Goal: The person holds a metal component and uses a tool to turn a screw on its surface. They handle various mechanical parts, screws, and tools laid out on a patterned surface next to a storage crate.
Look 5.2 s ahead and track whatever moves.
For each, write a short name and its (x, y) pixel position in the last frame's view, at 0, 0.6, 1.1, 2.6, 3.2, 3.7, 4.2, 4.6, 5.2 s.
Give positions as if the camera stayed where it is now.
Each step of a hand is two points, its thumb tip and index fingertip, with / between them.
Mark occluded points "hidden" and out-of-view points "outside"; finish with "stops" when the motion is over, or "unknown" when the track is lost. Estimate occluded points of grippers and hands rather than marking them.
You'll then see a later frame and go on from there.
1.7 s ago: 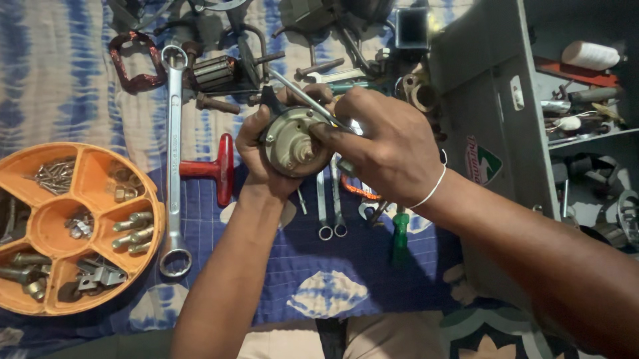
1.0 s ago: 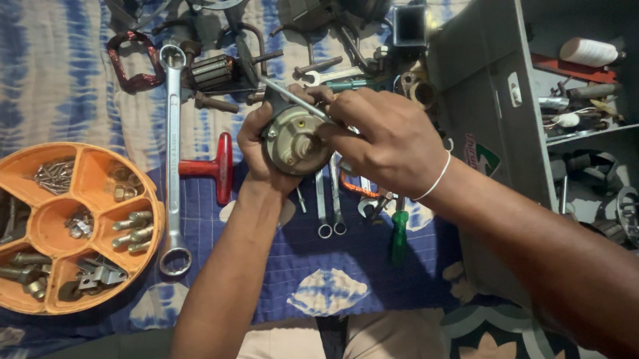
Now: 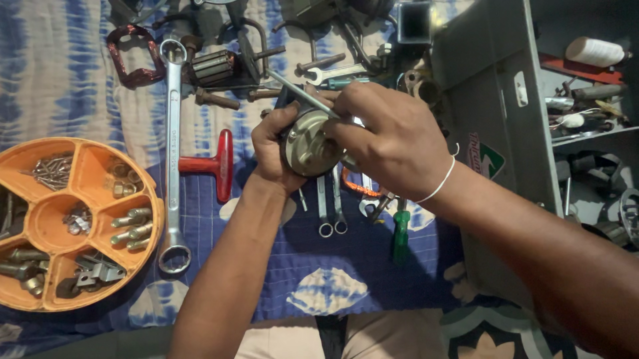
T-shaped socket screwdriver: (326, 110) (335, 101) (395, 104) (401, 154) (395, 155) stops
left hand: (288, 106)/(325, 99) (285, 102)/(319, 94) (281, 99)/(308, 96) (292, 107)/(316, 103) (292, 110)/(319, 105) (294, 111)/(316, 105) (293, 109)/(315, 103) (291, 111)/(316, 106) (295, 110)/(319, 107)
right hand: (340, 139)/(332, 127) (340, 136)/(335, 122) (391, 105)/(387, 100) (409, 170)/(420, 156) (406, 172)/(417, 159) (402, 176)/(414, 160) (403, 180)/(414, 162) (407, 178)/(417, 161) (411, 172)/(417, 160)

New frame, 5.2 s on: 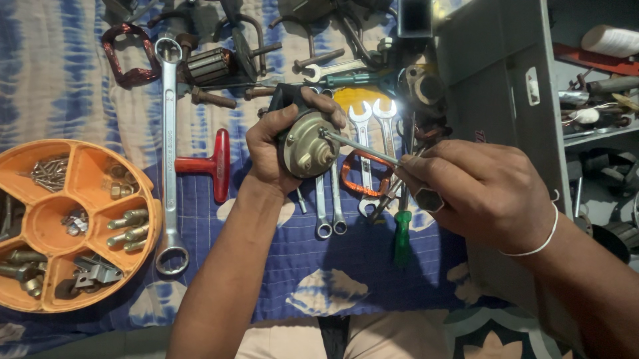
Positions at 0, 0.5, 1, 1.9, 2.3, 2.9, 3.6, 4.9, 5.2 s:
T-shaped socket screwdriver: (392, 160) (382, 153) (409, 148) (397, 142) (401, 157) (405, 137) (399, 143) (412, 147) (398, 152)
right hand: (411, 175)/(417, 163) (399, 166)/(398, 151) (453, 194)/(448, 73) (426, 183)/(400, 131) (416, 183)/(466, 175) (459, 147)/(427, 106) (427, 164)/(418, 91) (437, 155)/(468, 60) (445, 156)/(410, 130)

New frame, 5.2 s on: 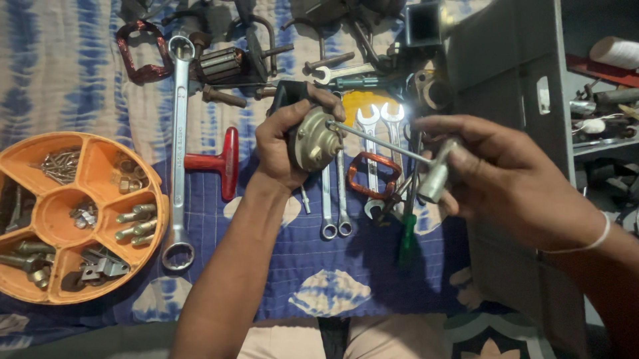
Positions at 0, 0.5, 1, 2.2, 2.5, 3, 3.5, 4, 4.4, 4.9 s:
T-shaped socket screwdriver: (405, 153) (367, 210) (320, 299) (482, 176) (433, 131) (421, 145) (406, 150) (401, 151) (392, 152) (396, 161)
small metal screw: (330, 124) (339, 134) (338, 126) (312, 120) (314, 123) (319, 129) (325, 137) (324, 134) (331, 138) (331, 138)
left hand: (301, 103)/(327, 102) (315, 115)/(339, 113) (314, 107)/(332, 102) (277, 120)/(301, 104) (290, 133)/(302, 118) (292, 138)/(318, 110) (283, 118)/(322, 111) (281, 110)/(318, 107) (292, 111)/(329, 108) (302, 118)/(328, 111)
right hand: (451, 157)/(417, 131) (399, 211)/(390, 196) (364, 272)/(329, 251) (446, 185)/(433, 152) (500, 163)/(433, 123) (433, 144)/(441, 148) (414, 159)/(420, 152) (414, 166)/(418, 157) (403, 172)/(415, 165) (418, 170)/(431, 121)

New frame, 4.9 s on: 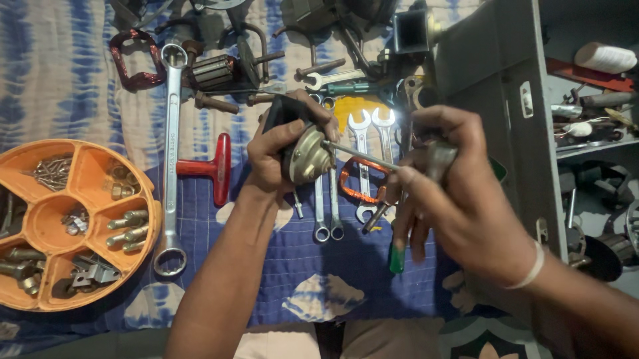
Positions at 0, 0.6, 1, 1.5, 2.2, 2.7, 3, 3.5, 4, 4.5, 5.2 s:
round metal horn with black housing: (304, 149) (298, 139) (304, 146) (305, 145) (296, 137) (304, 143) (305, 144) (307, 146) (306, 146) (302, 141) (301, 142)
T-shaped socket screwdriver: (389, 167) (394, 140) (392, 141) (402, 147) (387, 138) (402, 137) (391, 151) (400, 143) (401, 155) (396, 135) (383, 145)
small metal screw: (326, 144) (315, 126) (325, 140) (324, 139) (311, 122) (325, 136) (324, 138) (326, 140) (324, 139) (318, 127) (320, 131)
left hand: (296, 125)/(322, 117) (279, 99)/(308, 99) (296, 113)/(323, 113) (294, 120)/(320, 109) (278, 99)/(304, 96) (296, 109)/(322, 105) (298, 110)/(324, 106) (304, 118)/(322, 111) (298, 121)/(320, 113) (290, 102)/(314, 102) (290, 103)/(313, 102)
right hand: (411, 175)/(423, 127) (415, 195)/(396, 109) (435, 154)/(413, 126) (425, 161)/(422, 112) (433, 189)/(397, 136) (447, 155)/(409, 118) (443, 142)/(386, 147) (428, 162)/(414, 121) (435, 128)/(416, 143) (410, 180)/(403, 126) (421, 175)/(389, 147)

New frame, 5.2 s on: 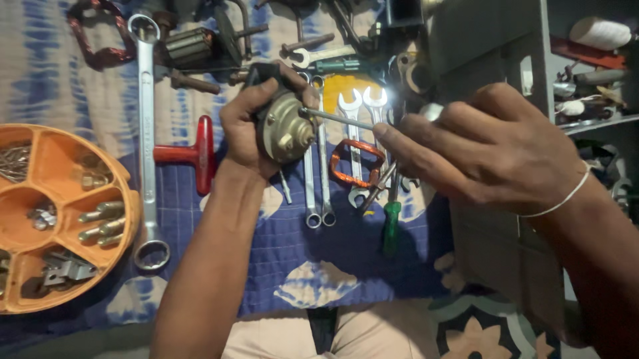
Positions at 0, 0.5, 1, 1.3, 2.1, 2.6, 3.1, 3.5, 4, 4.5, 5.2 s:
round metal horn with black housing: (284, 125) (285, 119) (289, 121) (289, 125) (294, 126) (289, 126) (288, 125) (292, 127) (294, 131) (295, 134) (287, 124)
T-shaped socket screwdriver: (371, 127) (395, 110) (392, 112) (390, 113) (405, 109) (384, 117) (381, 134) (397, 122) (400, 120) (382, 141) (384, 119)
small metal screw: (304, 112) (304, 108) (307, 106) (307, 108) (311, 110) (308, 110) (302, 110) (308, 114) (314, 121) (315, 125) (302, 109)
left hand: (271, 81)/(296, 81) (269, 88)/(293, 93) (264, 88)/(291, 98) (270, 95)/(291, 106) (267, 92)/(280, 110) (269, 92)/(288, 109) (263, 95)/(298, 98) (272, 98)/(302, 106) (284, 101)/(310, 103) (283, 106)/(309, 106) (268, 83)/(296, 95)
right hand: (411, 159)/(378, 129) (419, 108)/(418, 85) (420, 156)/(407, 106) (424, 153)/(418, 108) (430, 129)/(402, 138) (420, 160)/(414, 138) (415, 163)/(421, 123) (431, 112)/(408, 121) (424, 133)/(408, 81) (417, 149)/(416, 138) (415, 175)/(399, 103)

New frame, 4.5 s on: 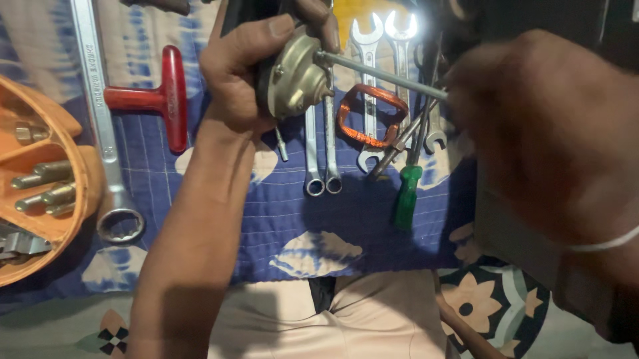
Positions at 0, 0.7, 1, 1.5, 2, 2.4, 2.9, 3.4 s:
round metal horn with black housing: (293, 70) (281, 54) (286, 59) (287, 57) (284, 55) (288, 66) (295, 80) (282, 57)
T-shaped socket screwdriver: (414, 87) (427, 52) (422, 58) (438, 62) (415, 87) (434, 71) (439, 75) (413, 53)
small metal screw: (321, 57) (304, 28) (312, 42) (310, 38) (313, 36) (318, 53) (324, 68) (304, 32)
left hand: (275, 25)/(312, 28) outside/(295, 10) (261, 4)/(303, 22) (255, 6)/(297, 13) outside/(302, 13) (272, 14)/(310, 24) (301, 67)/(318, 43) (260, 5)/(288, 7)
right hand: (465, 101)/(465, 85) (459, 139)/(456, 25) (468, 72)/(461, 17) (512, 42)/outside (420, 179)/(472, 1) (450, 68)/outside (468, 67)/(466, 39) (437, 98)/outside

